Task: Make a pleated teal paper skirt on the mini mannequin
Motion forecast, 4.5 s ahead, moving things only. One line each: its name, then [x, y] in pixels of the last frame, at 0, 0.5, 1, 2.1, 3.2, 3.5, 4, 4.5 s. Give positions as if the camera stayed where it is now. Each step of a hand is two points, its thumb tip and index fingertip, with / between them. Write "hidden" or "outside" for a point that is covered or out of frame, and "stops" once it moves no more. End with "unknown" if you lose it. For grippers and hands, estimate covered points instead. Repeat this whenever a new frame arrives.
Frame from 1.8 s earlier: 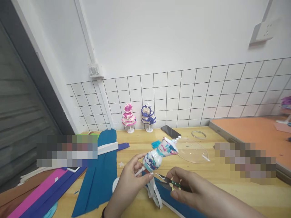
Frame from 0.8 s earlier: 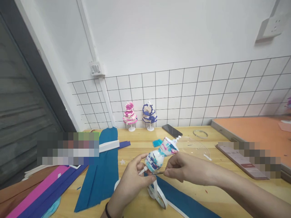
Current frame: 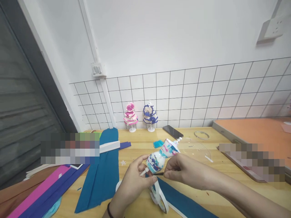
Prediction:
mini mannequin on white stand: [156, 162] [157, 161] [157, 162] [151, 155] [144, 148] [137, 143] [142, 146] [138, 148]
yellow and black thread snips: [160, 174] [160, 175] [160, 176] [173, 184] [215, 183] stops
thin white tape roll: [161, 199] [162, 200] [161, 200] [157, 193] [169, 166] [175, 156] stops
left hand: [158, 178]/[152, 156] [159, 179]/[154, 155] [159, 180]/[155, 156] [153, 173]/[146, 153] [144, 155]/[136, 144] [140, 150]/[130, 143] [144, 154]/[135, 143] [137, 155]/[126, 143]
right hand: [167, 175]/[180, 178] [168, 176]/[179, 181] [168, 176]/[177, 183] [179, 187]/[178, 190] [174, 180]/[176, 185] [181, 165]/[181, 172] [185, 165]/[179, 166] unknown

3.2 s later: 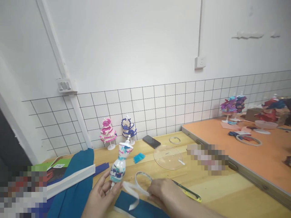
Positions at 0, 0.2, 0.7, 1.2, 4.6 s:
mini mannequin on white stand: [118, 170] [111, 166] [116, 168] [114, 170] [112, 184]
thin white tape roll: [145, 183] [152, 169] [152, 171] stops
thin tape backing strip: [133, 195] [133, 195] [133, 195] [133, 195] outside
left hand: [118, 179]/[111, 167] [113, 174]/[105, 166] [119, 178]/[110, 166] [113, 179]/[101, 168] [140, 185]/[147, 198]
right hand: [151, 198]/[154, 203] [158, 177]/[160, 185] [163, 177]/[158, 179] unknown

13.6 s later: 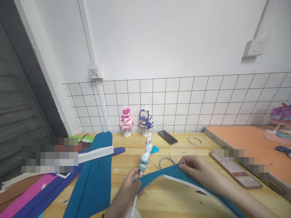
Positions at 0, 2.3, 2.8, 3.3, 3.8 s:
mini mannequin on white stand: [144, 162] [140, 160] [138, 160] [139, 160] [143, 161]
teal paper strip with white edge: [193, 180] [211, 201] [214, 202] [207, 199] [206, 202]
left hand: [140, 178]/[145, 173] [151, 175]/[143, 163] [149, 179]/[142, 163] [140, 168]/[142, 167] [145, 172]/[147, 170]
right hand: [178, 164]/[183, 174] [268, 196]/[264, 192] [148, 175]/[150, 178] [146, 176]/[145, 184] [147, 172]/[149, 177]

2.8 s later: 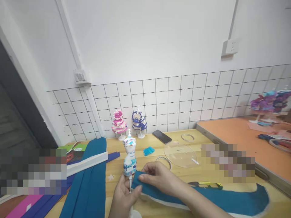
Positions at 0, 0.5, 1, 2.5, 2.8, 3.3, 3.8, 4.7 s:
mini mannequin on white stand: [130, 165] [132, 165] [135, 166] stops
teal paper strip with white edge: [205, 199] [197, 198] [197, 200] [196, 200] [197, 200] stops
left hand: [141, 184]/[135, 167] [132, 174]/[135, 172] [137, 177]/[140, 175] [136, 176]/[136, 177] [135, 177]/[136, 177] [138, 177]/[136, 175] [139, 178]/[135, 177] [145, 188]/[136, 177]
right hand: [141, 179]/[143, 182] [138, 181]/[138, 190] [139, 177]/[142, 181] [138, 176]/[143, 182] [139, 176]/[144, 181] [138, 176]/[143, 181] [139, 174]/[144, 180] [140, 173]/[146, 179]

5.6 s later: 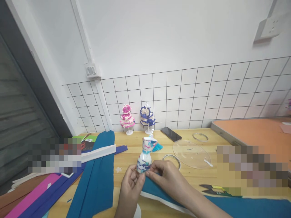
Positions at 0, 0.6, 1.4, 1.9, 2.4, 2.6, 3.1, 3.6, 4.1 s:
left hand: [145, 172]/[142, 167] [143, 171]/[140, 166] [143, 171]/[141, 165] [145, 172]/[142, 167] [145, 171]/[142, 167] [144, 170]/[141, 167] [143, 170]/[136, 160] [144, 171]/[144, 168] [145, 171]/[143, 167]
right hand: [148, 171]/[153, 178] [146, 175]/[144, 181] [147, 173]/[146, 177] [149, 171]/[149, 177] [149, 172]/[148, 177] [148, 171]/[149, 177] [147, 170]/[148, 177] [147, 173]/[150, 179] [147, 173]/[150, 180]

